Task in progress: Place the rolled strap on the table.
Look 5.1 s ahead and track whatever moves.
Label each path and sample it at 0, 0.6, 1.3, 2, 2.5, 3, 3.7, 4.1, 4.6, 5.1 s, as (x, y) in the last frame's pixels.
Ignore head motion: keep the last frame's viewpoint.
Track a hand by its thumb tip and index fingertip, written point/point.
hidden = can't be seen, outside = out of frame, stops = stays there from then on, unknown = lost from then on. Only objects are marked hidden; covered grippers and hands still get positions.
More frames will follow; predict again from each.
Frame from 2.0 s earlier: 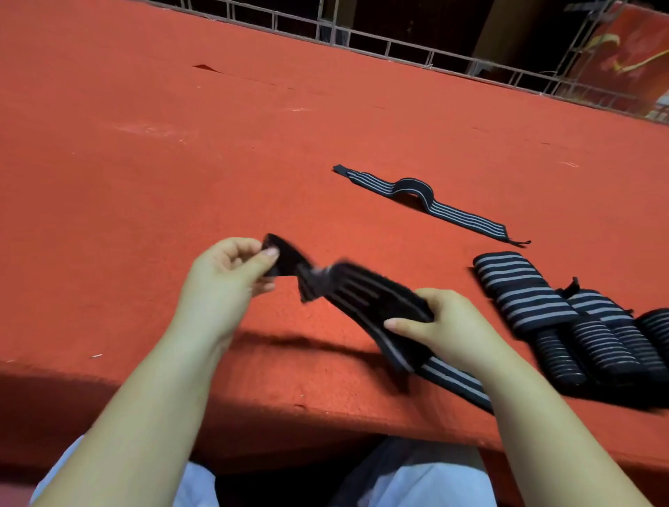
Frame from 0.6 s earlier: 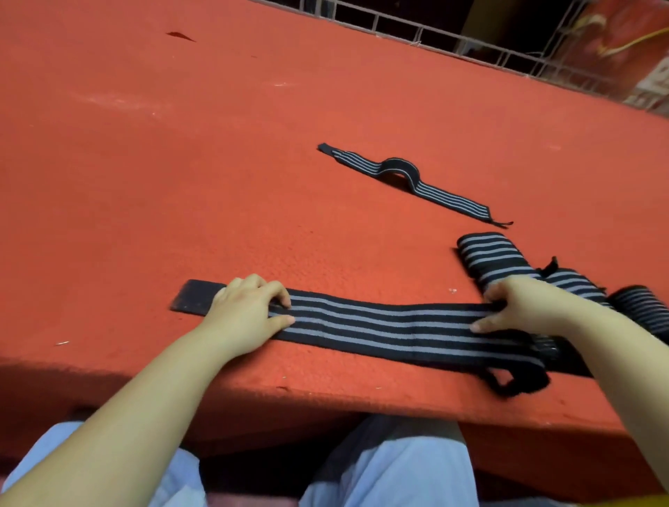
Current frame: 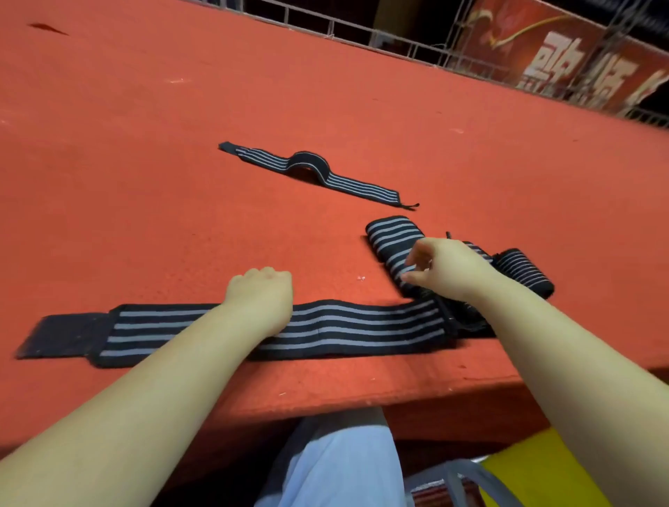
black strap with gray stripes: (274, 343) (375, 333) stops
black strap with gray stripes: (315, 168) (315, 168) (315, 168) (308, 166) (297, 164) (270, 264) (256, 300) (257, 312) (251, 312) (251, 313)
left hand: (278, 293)/(285, 281) (273, 235)/(256, 220) (254, 156)/(244, 142) (225, 134)/(226, 138) unknown
right hand: (401, 275)/(408, 264) (290, 237)/(306, 218) (290, 177)/(303, 177) (291, 185)/(306, 177) (296, 185)/(301, 179) (287, 283)/(275, 273) (90, 342)/(116, 237) (114, 368)/(113, 289) (104, 366)/(102, 291) (102, 370)/(102, 296)

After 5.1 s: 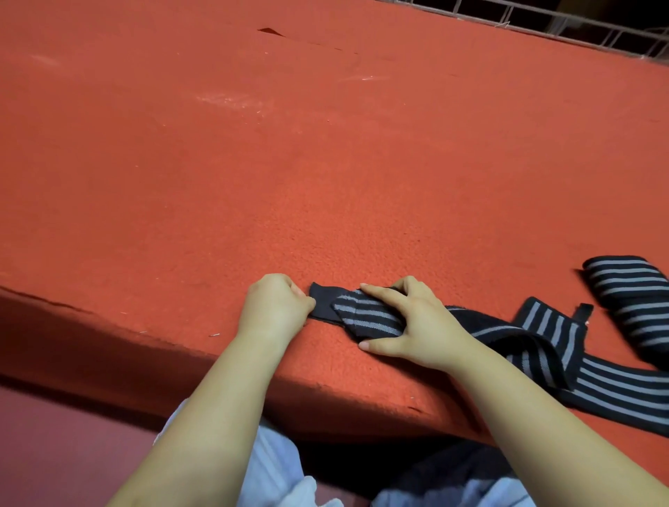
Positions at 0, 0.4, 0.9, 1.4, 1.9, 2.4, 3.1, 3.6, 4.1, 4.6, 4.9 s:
black strap with gray stripes: (486, 331) (496, 333) (506, 358) (536, 343) (524, 353) (507, 352) (512, 365) (503, 355) (440, 320) (525, 304) (517, 357)
left hand: (305, 299)/(303, 304) (350, 279)/(346, 278) (358, 291)/(329, 294) (357, 294)/(322, 294) (494, 340)/(462, 337) (489, 341)/(457, 334) (550, 345)/(526, 331) (476, 365)/(458, 304) (305, 244)/(317, 245) (324, 257)/(333, 260) (355, 290)/(355, 292)
right hand: (359, 343)/(358, 278) (357, 345)/(357, 280) (486, 363)/(488, 347) (551, 335)/(585, 334) (569, 356)/(609, 347) (644, 370)/(658, 359) (584, 352)/(601, 365) (503, 378)/(499, 328) (449, 334)/(430, 300) (562, 275)/(555, 283) (489, 310)/(489, 288)

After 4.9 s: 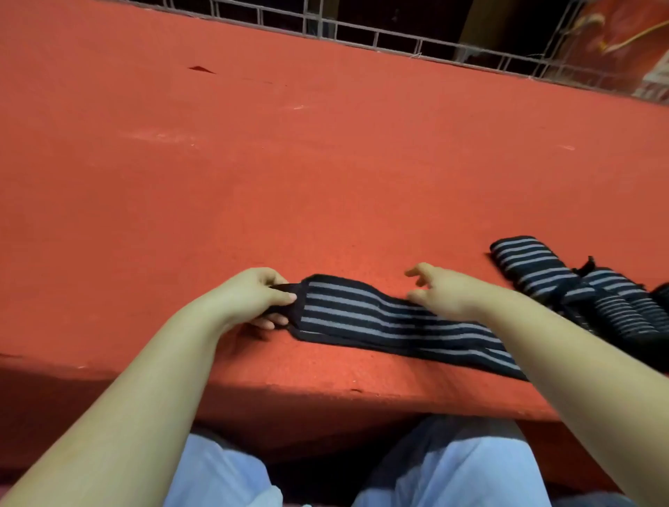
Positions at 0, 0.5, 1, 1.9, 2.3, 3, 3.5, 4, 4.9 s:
black strap with gray stripes: (429, 353) (429, 353) (429, 353) (429, 353) hidden hidden hidden hidden (515, 255)
black strap with gray stripes: (429, 326) (394, 328) (374, 325) (419, 331) (424, 334) (443, 342) (443, 345) (420, 336) (454, 272)
left hand: (292, 295)/(292, 295) (269, 299)/(263, 308) (256, 297)/(253, 307) (298, 297)/(278, 301) (296, 298)/(278, 292) (468, 340)/(440, 332) (457, 328)/(439, 326) (375, 299)/(345, 302) (391, 108)/(366, 143)
right hand: (410, 293)/(411, 276) (313, 285)/(327, 293) (307, 287)/(319, 299) (392, 331)/(404, 322) (459, 335)/(480, 329) (545, 329)/(559, 325) (453, 317)/(453, 310) (443, 300)/(450, 317) (434, 147)/(430, 155)

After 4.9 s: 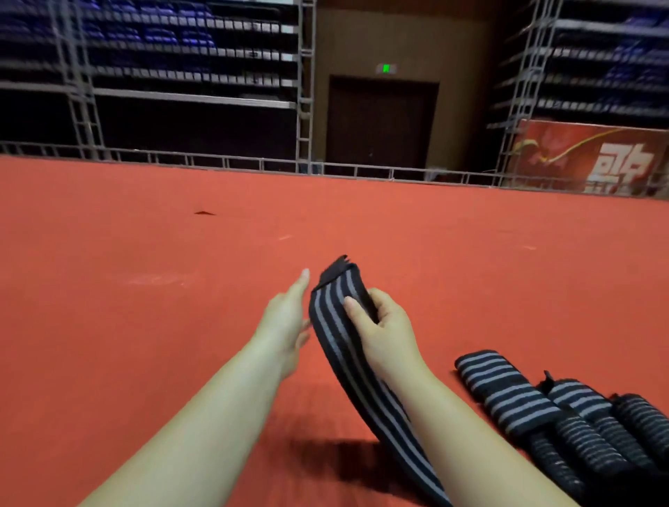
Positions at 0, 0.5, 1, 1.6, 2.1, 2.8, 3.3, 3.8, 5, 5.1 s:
black strap with gray stripes: (378, 418) (387, 331) (397, 298) (404, 279) (424, 274) (424, 280) (431, 276) (416, 255) (396, 259) (391, 257)
black strap with gray stripes: (382, 413) (380, 336) (384, 310) (388, 295) (409, 285) (408, 293) (416, 290) (406, 264) (390, 265) (385, 262)
left hand: (310, 272)/(303, 293) (367, 206)/(377, 205) (381, 174)/(393, 153) (406, 161)/(417, 166) (411, 191)/(422, 196) (401, 221)/(415, 200) (429, 201)/(419, 205) (395, 226)/(407, 210) (388, 244)/(386, 217) (381, 246)/(382, 221)
right hand: (346, 300)/(343, 308) (401, 214)/(393, 233) (431, 136)/(380, 171) (428, 143)/(416, 140) (437, 182)/(422, 186) (442, 184)/(403, 221) (437, 191)/(434, 169) (423, 220)/(411, 220) (401, 238)/(392, 247) (399, 242)/(384, 247)

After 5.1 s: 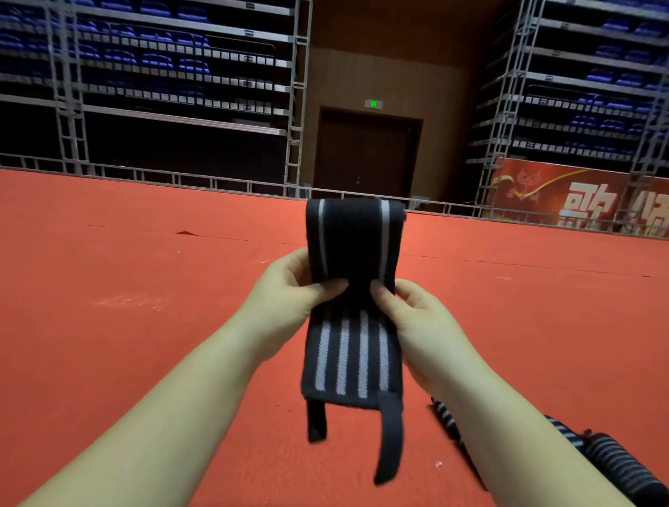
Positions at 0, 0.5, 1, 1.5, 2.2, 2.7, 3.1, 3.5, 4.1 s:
black strap with gray stripes: (354, 300) (347, 315) (344, 422) (343, 505) (324, 424) (345, 354) (403, 310) (446, 313) (553, 359)
black strap with gray stripes: (354, 300) (347, 315) (344, 422) (343, 505) (324, 424) (345, 354) (403, 310) (446, 313) (553, 359)
left hand: (351, 284)/(352, 260) (320, 297)/(346, 270) (342, 416)/(339, 397) (338, 505)/(337, 479) (313, 417)/(314, 402) (336, 330)/(336, 319) (405, 272)/(400, 263) (454, 273)/(447, 264) (549, 307)/(547, 297)
right hand: (369, 280)/(355, 284) (348, 343)/(356, 287) (356, 430)/(352, 392) outside/(349, 469) (325, 426)/(330, 396) (346, 332)/(353, 315) (417, 279)/(419, 268) (469, 280)/(465, 269) (567, 318)/(577, 307)

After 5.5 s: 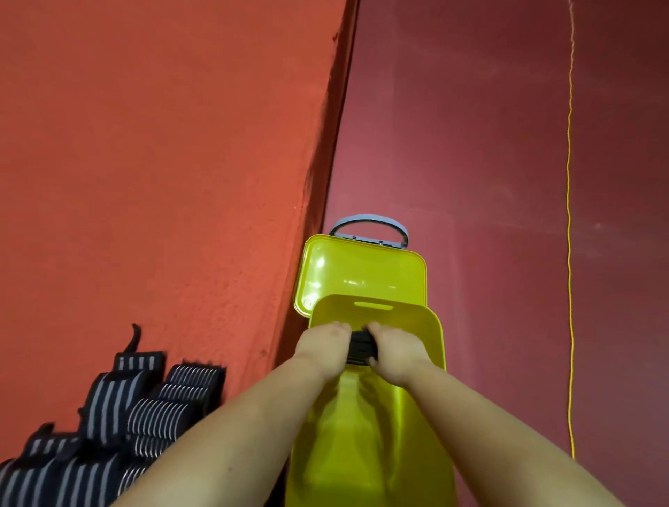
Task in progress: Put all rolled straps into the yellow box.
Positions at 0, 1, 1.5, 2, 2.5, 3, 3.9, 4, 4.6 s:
black strap with gray stripes: (361, 348) (356, 337) (361, 336) (360, 328) (360, 328) hidden hidden hidden hidden
black strap with gray stripes: (361, 348) (356, 337) (361, 336) (360, 328) (360, 328) hidden hidden hidden hidden
rolled black striped strap: (21, 486) (21, 486) (21, 486) (21, 486) (21, 486) (18, 504) outside outside (335, 396)
left hand: (338, 343)/(343, 333) (339, 327)/(334, 316) (338, 334)/(338, 320) (192, 390)/(191, 364) outside outside outside outside (320, 431)/(326, 387)
right hand: (369, 351)/(365, 329) (356, 342)/(363, 328) (365, 345)/(372, 319) (237, 369)/(242, 327) outside/(51, 459) outside/(15, 452) outside outside (347, 421)/(340, 377)

